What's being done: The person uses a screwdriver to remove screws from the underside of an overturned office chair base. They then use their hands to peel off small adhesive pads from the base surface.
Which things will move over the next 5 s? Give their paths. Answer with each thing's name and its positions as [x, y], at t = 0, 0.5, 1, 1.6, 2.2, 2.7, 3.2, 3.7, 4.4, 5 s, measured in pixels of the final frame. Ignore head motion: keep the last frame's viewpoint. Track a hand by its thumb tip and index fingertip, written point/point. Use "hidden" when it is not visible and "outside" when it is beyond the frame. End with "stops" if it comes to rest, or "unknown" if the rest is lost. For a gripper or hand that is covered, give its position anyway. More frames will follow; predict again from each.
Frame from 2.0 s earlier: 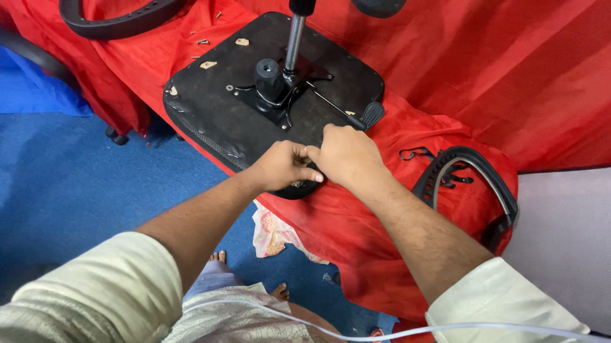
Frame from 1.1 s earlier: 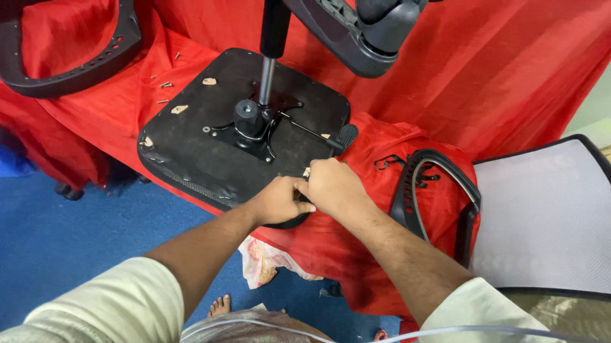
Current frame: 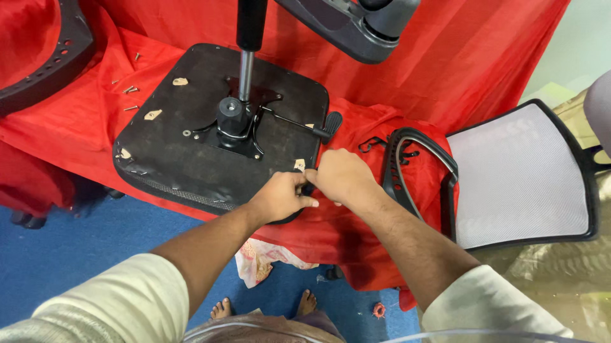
black-handled screwdriver: [306, 188] [312, 186] [310, 166] [311, 190] [311, 186] [310, 186] [309, 184] [310, 178] [311, 170] [307, 171]
left hand: [312, 204]/[310, 189] [316, 199]/[321, 185] [305, 193]/[306, 187] [314, 203]/[299, 194] [316, 200]/[317, 185] [316, 199]/[314, 188] [310, 198]/[304, 188] [317, 192]/[322, 181] [307, 192]/[294, 187] [271, 229]/[288, 213]
right hand: [311, 175]/[331, 187] [305, 172]/[327, 170] [306, 171]/[327, 165] [311, 174]/[327, 171] [314, 182]/[331, 185] [310, 168]/[321, 171] [308, 166]/[318, 164] [301, 164]/[311, 163] [305, 183]/[311, 157] [304, 170]/[305, 154]

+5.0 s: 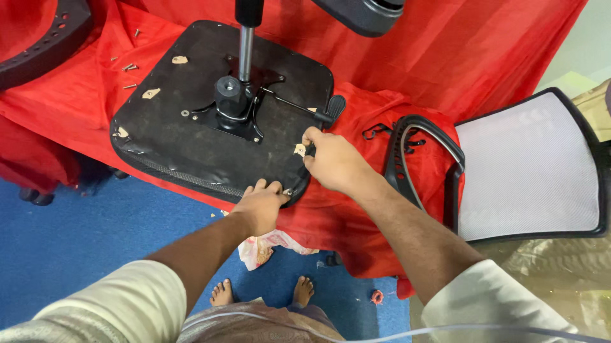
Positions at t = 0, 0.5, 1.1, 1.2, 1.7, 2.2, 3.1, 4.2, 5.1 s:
black-handled screwdriver: [306, 158] [308, 159] [316, 172] [315, 175] [318, 174] [316, 175] [308, 175] [304, 176] [313, 162]
left hand: [269, 216]/[287, 201] [271, 218]/[287, 195] [279, 221]/[292, 193] [279, 222]/[291, 193] [282, 219]/[292, 188] [324, 191]/[316, 171] [315, 185]/[317, 175] [310, 189]/[311, 178] [271, 208]/[285, 199]
right hand: [303, 157]/[305, 140] [308, 161]/[303, 139] [317, 162]/[323, 162] [315, 156]/[326, 163] [317, 157]/[332, 155] [313, 157]/[327, 149] [308, 167]/[313, 157] [299, 168]/[314, 154] [310, 167]/[308, 135]

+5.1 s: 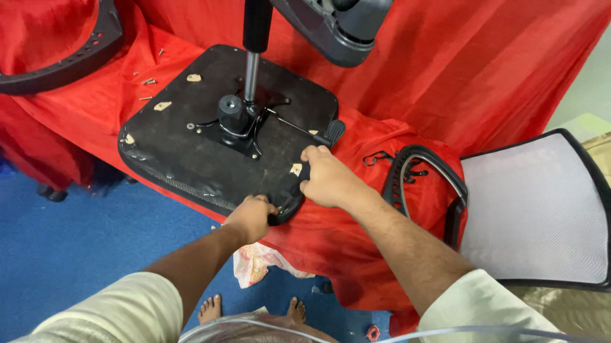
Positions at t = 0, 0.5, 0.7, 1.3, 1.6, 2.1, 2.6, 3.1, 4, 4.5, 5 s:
black-handled screwdriver: [302, 178] [302, 176] [300, 180] [300, 185] [299, 177] [295, 186] [299, 181] [303, 181] [296, 190] stops
left hand: [261, 220]/[277, 213] [258, 229]/[280, 209] [265, 209]/[277, 196] [304, 197]/[301, 186] [297, 199]/[301, 191] [299, 199]/[304, 189] [303, 197]/[303, 191] [303, 200]/[302, 194] [308, 196]/[300, 191] [307, 198]/[305, 185] [304, 199]/[299, 192]
right hand: [299, 183]/[300, 152] [295, 166]/[305, 149] [298, 163]/[312, 163] [299, 169]/[318, 165] [298, 183]/[304, 168] [294, 182]/[301, 174] [301, 184]/[301, 168] [302, 185]/[305, 163] [296, 178]/[316, 176] [298, 173]/[321, 188] [296, 178]/[316, 193]

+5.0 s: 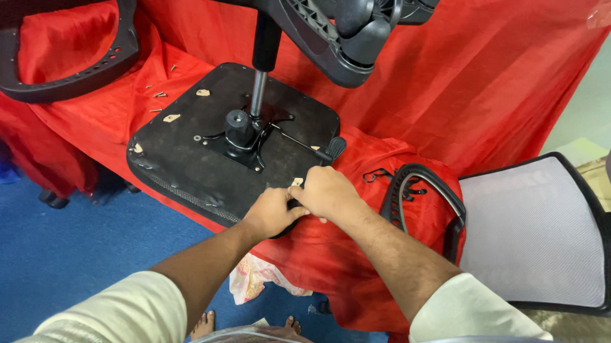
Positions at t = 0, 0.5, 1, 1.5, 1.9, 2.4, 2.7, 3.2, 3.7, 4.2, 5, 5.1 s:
black-handled screwdriver: [294, 203] [295, 201] [301, 188] [297, 194] [297, 187] [300, 188] [297, 195] [295, 199] [304, 193] [304, 191] [297, 203] [295, 206]
left hand: [304, 212]/[299, 205] [280, 224]/[281, 207] [256, 239]/[278, 218] [255, 238]/[277, 216] [257, 238]/[274, 218] [256, 241]/[274, 216] [265, 229]/[284, 213] [263, 226]/[283, 217] [259, 227]/[274, 219] [260, 227]/[273, 220] [294, 216]/[285, 210] [297, 212]/[293, 204]
right hand: [296, 190]/[316, 206] [296, 193]/[303, 182] [301, 189]/[308, 176] [297, 186]/[312, 179] [295, 190]/[301, 175] [299, 190]/[308, 173] [295, 181]/[317, 178] [295, 186]/[311, 183] [321, 188]/[308, 179] [299, 199]/[300, 172] [293, 186]/[310, 181] [292, 191]/[310, 183]

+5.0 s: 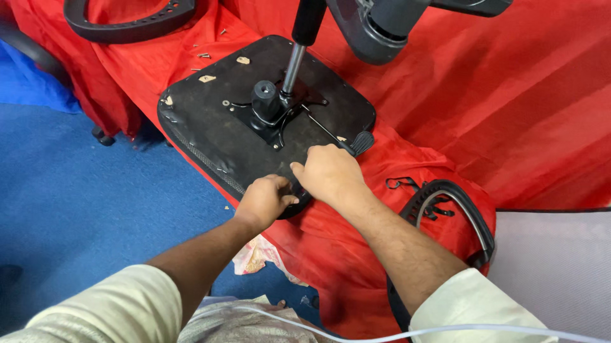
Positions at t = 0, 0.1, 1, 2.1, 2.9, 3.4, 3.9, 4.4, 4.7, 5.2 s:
black-handled screwdriver: [298, 188] [295, 190] [289, 190] [288, 184] [294, 191] [292, 194] [295, 201] [292, 203] stops
left hand: [294, 201]/[286, 193] [296, 198]/[296, 189] [289, 198]/[291, 186] [286, 194]/[300, 181] [307, 200]/[300, 192] [302, 199]/[295, 192] [287, 212]/[283, 199] [266, 217]/[274, 208] [263, 213]/[271, 207] [258, 210]/[270, 207]
right hand: [295, 168]/[316, 169] [293, 174]/[316, 171] [286, 176]/[307, 169] [285, 173]/[297, 169] [298, 178]/[318, 176] [294, 181]/[313, 184] [295, 182]/[314, 185] [293, 176]/[309, 180] [293, 174]/[297, 167] [291, 175]/[299, 165]

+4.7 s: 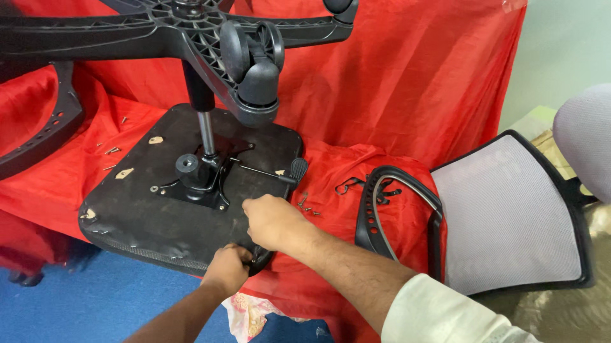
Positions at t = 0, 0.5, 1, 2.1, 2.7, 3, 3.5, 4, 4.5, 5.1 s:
black-handled screwdriver: [261, 252] [259, 251] [257, 250] [260, 249] [264, 248] [261, 255] [262, 250] [260, 248] [264, 248] [257, 241]
left hand: [244, 268]/[250, 259] [239, 267]/[249, 258] [239, 265]/[249, 257] [240, 263]/[249, 255] [241, 269]/[251, 259] [242, 269]/[252, 259] [241, 271]/[253, 261] [242, 269]/[253, 260] [246, 274]/[257, 266] [265, 248]/[254, 243]
right hand: [252, 226]/[253, 216] [251, 227]/[254, 214] [250, 226]/[245, 216] [264, 225]/[253, 215] [270, 227]/[262, 213] [252, 231]/[264, 229] [248, 223]/[259, 215] [249, 226]/[257, 215] [256, 226]/[257, 217] [247, 225]/[265, 222]

